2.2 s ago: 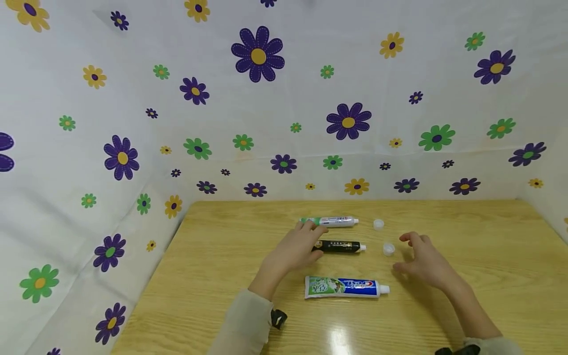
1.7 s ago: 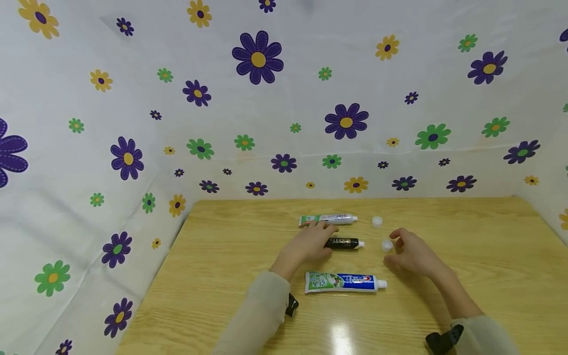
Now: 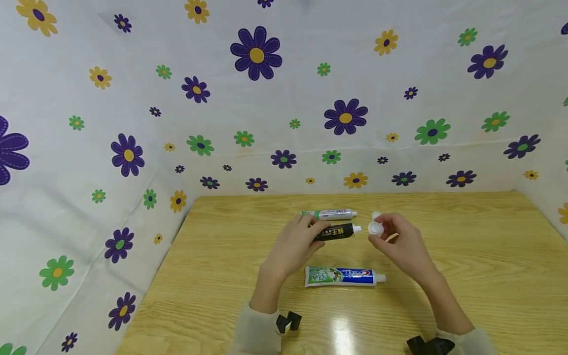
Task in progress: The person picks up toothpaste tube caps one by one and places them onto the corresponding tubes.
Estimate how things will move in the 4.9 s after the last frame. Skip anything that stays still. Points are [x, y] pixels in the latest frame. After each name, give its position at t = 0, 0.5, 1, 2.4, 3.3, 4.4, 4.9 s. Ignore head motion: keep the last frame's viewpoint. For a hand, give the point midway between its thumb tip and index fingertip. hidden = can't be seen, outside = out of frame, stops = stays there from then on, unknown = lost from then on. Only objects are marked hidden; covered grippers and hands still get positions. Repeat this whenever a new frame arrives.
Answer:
black toothpaste tube: [327, 233] [327, 235] [329, 240] stops
white toothpaste cap: [375, 229] [374, 235] [371, 238] [366, 245] [370, 247] [370, 239] [368, 242]
left hand: [317, 230] [317, 232] [321, 238] stops
right hand: [358, 228] [357, 233] [353, 237] [348, 244] [350, 246] stops

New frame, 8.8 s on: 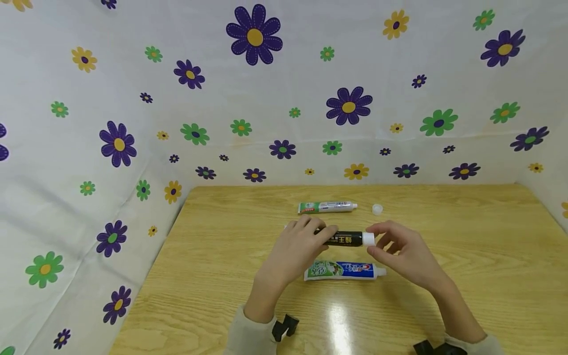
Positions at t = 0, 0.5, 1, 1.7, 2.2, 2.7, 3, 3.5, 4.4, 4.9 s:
black toothpaste tube: [328, 237] [327, 235] [324, 229] [322, 224] [323, 225] [323, 226] stops
white toothpaste cap: [368, 239] [368, 233] [367, 230] [367, 225] [368, 224] [368, 225] [368, 226] stops
left hand: [322, 235] [321, 232] [318, 224] [314, 219] [315, 219] [317, 221] [317, 221] [314, 222] [317, 223] [317, 225]
right hand: [354, 237] [354, 226] [351, 227] [353, 223] [355, 223] [356, 218] [356, 221] [356, 222] stops

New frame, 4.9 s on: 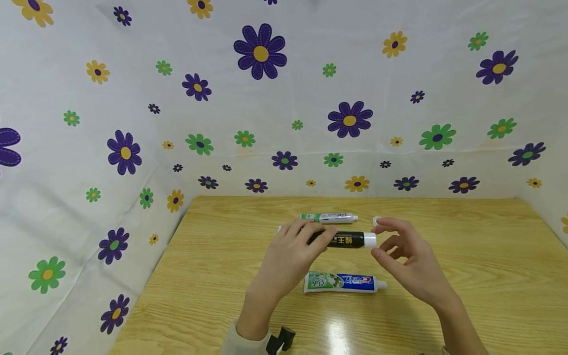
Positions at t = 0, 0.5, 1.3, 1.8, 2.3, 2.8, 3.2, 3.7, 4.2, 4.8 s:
left hand: [319, 234] [319, 234] [319, 235] [320, 237] [320, 238] [314, 235] [310, 239] [310, 242] [312, 238] [315, 239]
right hand: [361, 233] [361, 231] [356, 236] [352, 244] [348, 243] [346, 242] [346, 240] [348, 242] [352, 239] [354, 236]

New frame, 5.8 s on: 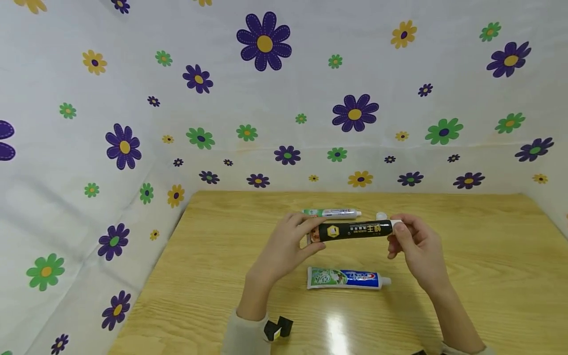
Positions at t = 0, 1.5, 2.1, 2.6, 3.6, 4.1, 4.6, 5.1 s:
black toothpaste tube: [352, 230] [344, 241] [343, 242] [342, 243] stops
white toothpaste cap: [397, 226] [378, 242] [376, 244] stops
left hand: [314, 230] [307, 235] [313, 238] [314, 241] [314, 244] [311, 237] [317, 212] [321, 212]
right hand: [376, 220] [363, 234] [359, 239] [358, 240] [360, 239] [368, 235] [373, 217] [366, 214]

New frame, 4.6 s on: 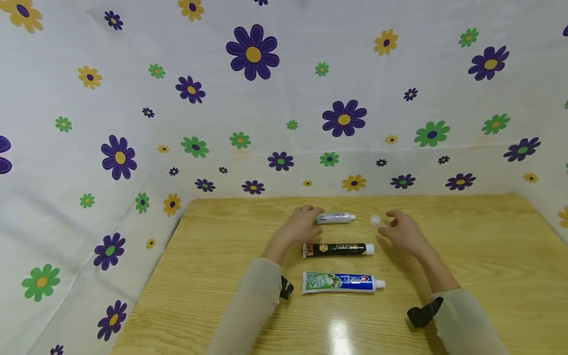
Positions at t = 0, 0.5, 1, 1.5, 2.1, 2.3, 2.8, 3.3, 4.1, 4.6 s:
silver and green toothpaste tube: [326, 218] [327, 220] [325, 209] [326, 221] [327, 232] [330, 234] [329, 236] stops
white toothpaste cap: [375, 219] [375, 218] [380, 211] [375, 219] [370, 231] [368, 232] [365, 236] [365, 237] [369, 240] [364, 238]
left hand: [311, 216] [316, 216] [312, 208] [309, 220] [312, 229] [313, 232] [312, 233] stops
right hand: [367, 219] [360, 217] [362, 211] [357, 218] [354, 230] [350, 232] [348, 236] stops

